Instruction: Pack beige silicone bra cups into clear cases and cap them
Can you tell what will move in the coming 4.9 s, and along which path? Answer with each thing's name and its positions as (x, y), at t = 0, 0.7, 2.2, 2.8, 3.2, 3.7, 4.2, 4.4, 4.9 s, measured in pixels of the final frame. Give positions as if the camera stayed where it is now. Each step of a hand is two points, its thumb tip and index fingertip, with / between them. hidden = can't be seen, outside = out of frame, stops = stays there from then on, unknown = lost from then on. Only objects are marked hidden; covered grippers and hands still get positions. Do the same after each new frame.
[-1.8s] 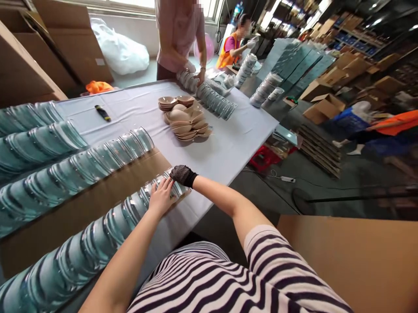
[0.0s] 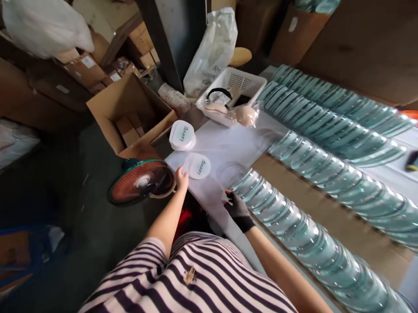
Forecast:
stack of white Sbeauty cards: (197, 166) (196, 166) (305, 230) outside outside outside outside outside outside
right hand: (224, 201)/(224, 191) (200, 180)/(202, 165) (314, 255)/(325, 242) outside outside outside outside outside outside

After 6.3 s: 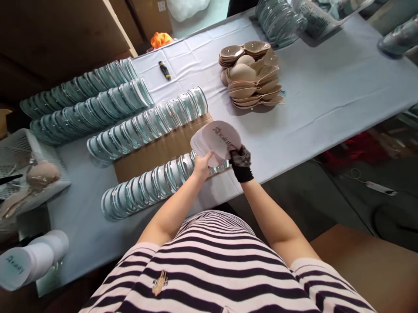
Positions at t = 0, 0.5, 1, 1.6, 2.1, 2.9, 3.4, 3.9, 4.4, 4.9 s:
stack of white Sbeauty cards: (208, 143) (201, 132) (203, 134) (204, 133) (196, 149) (190, 141) (190, 142) (190, 147) (177, 142) (178, 145)
single white Sbeauty card: (223, 139) (222, 168) (220, 158) hidden hidden hidden hidden hidden hidden hidden
single white Sbeauty card: hidden hidden hidden hidden (207, 144) (210, 166) hidden hidden hidden hidden
single white Sbeauty card: hidden hidden hidden hidden hidden hidden hidden (197, 143) (214, 167) (197, 170)
left hand: (213, 147)/(206, 140) (203, 137)/(198, 132) (204, 138)/(201, 134) (204, 138)/(200, 133) (204, 155)/(200, 150) (192, 145)/(188, 141) (192, 145)/(189, 142) (195, 152)/(191, 146) (178, 148)/(176, 143) (179, 148)/(177, 144)
right hand: (233, 147)/(231, 144) (228, 178)/(227, 173) (223, 165)/(223, 166) (217, 161)/(218, 164) (211, 153)/(212, 146) (212, 171)/(216, 170) (210, 174)/(209, 174) (211, 148)/(217, 135) (218, 177)/(223, 174) (198, 177)/(202, 175)

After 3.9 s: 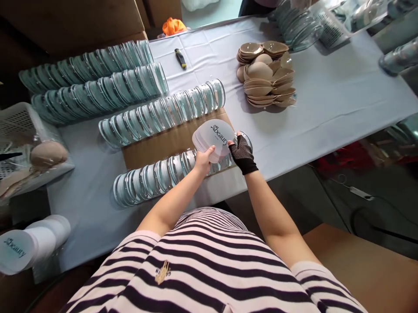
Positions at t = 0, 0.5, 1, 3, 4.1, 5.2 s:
stack of white Sbeauty cards: (210, 140) (196, 134) (195, 137) (194, 144) (182, 141) (183, 144)
single white Sbeauty card: (217, 136) (232, 162) (211, 163) hidden hidden hidden
single white Sbeauty card: hidden hidden hidden (203, 142) (201, 176) hidden
left hand: (215, 145)/(210, 139) (197, 140)/(194, 135) (196, 141)/(193, 136) (198, 151)/(194, 144) (182, 146)/(179, 141) (184, 148)/(181, 143)
right hand: (231, 143)/(237, 131) (237, 172)/(239, 169) (212, 170)/(216, 169) (219, 153)/(223, 142) (202, 187)/(203, 183) (200, 175)/(199, 176)

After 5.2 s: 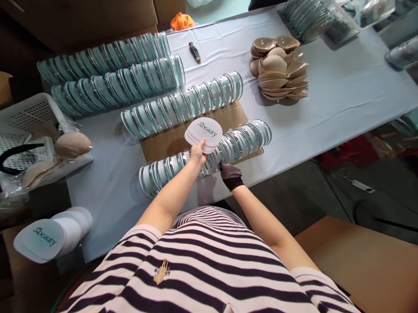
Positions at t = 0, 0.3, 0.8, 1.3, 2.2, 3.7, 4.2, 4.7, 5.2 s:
stack of white Sbeauty cards: (203, 135) (204, 134) (199, 147) (187, 137) (189, 139) (168, 141) (174, 143) stops
single white Sbeauty card: hidden hidden (210, 143) (210, 171) hidden hidden hidden hidden hidden
single white Sbeauty card: hidden hidden hidden hidden hidden (208, 174) (201, 176) (198, 166) hidden
left hand: (205, 139)/(201, 134) (205, 138)/(201, 134) (206, 151)/(202, 145) (189, 141)/(187, 137) (190, 143)/(187, 138) (169, 146)/(166, 141) (175, 147)/(172, 142) stops
right hand: (220, 166)/(218, 167) (223, 152)/(221, 157) (217, 149)/(217, 144) (214, 180)/(214, 176) (206, 175)/(204, 175) (212, 184)/(216, 179) (206, 187)/(208, 182) (199, 173)/(201, 172) (194, 172)/(191, 173)

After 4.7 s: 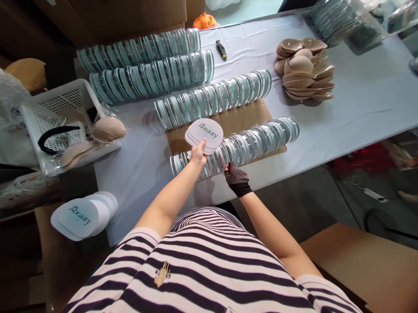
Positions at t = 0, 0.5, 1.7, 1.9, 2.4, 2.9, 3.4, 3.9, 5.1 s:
stack of white Sbeauty cards: (204, 136) (206, 136) (202, 136) (205, 141) (202, 151) (198, 150) (195, 139) (194, 140) (187, 150)
single white Sbeauty card: hidden hidden hidden hidden (210, 149) (220, 148) (220, 180) (214, 165) hidden
left hand: (205, 140)/(203, 135) (207, 140)/(202, 135) (206, 140)/(201, 135) (208, 145)/(203, 139) (208, 157)/(204, 153) (201, 154)/(198, 147) (195, 143)/(193, 138) (194, 144)/(192, 139) (194, 155)/(190, 149)
right hand: (227, 167)/(227, 166) (222, 165)/(218, 166) unknown

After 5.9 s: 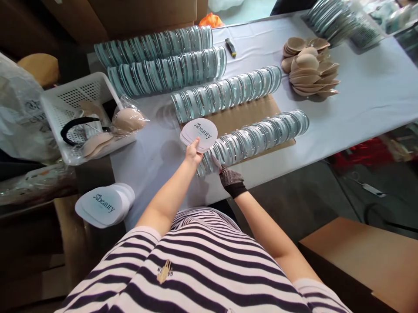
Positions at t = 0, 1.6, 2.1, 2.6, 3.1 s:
stack of white Sbeauty cards: (199, 135) (195, 141) (185, 138) stops
left hand: (199, 138)/(196, 133) (197, 143)/(195, 139) (184, 140)/(183, 137) stops

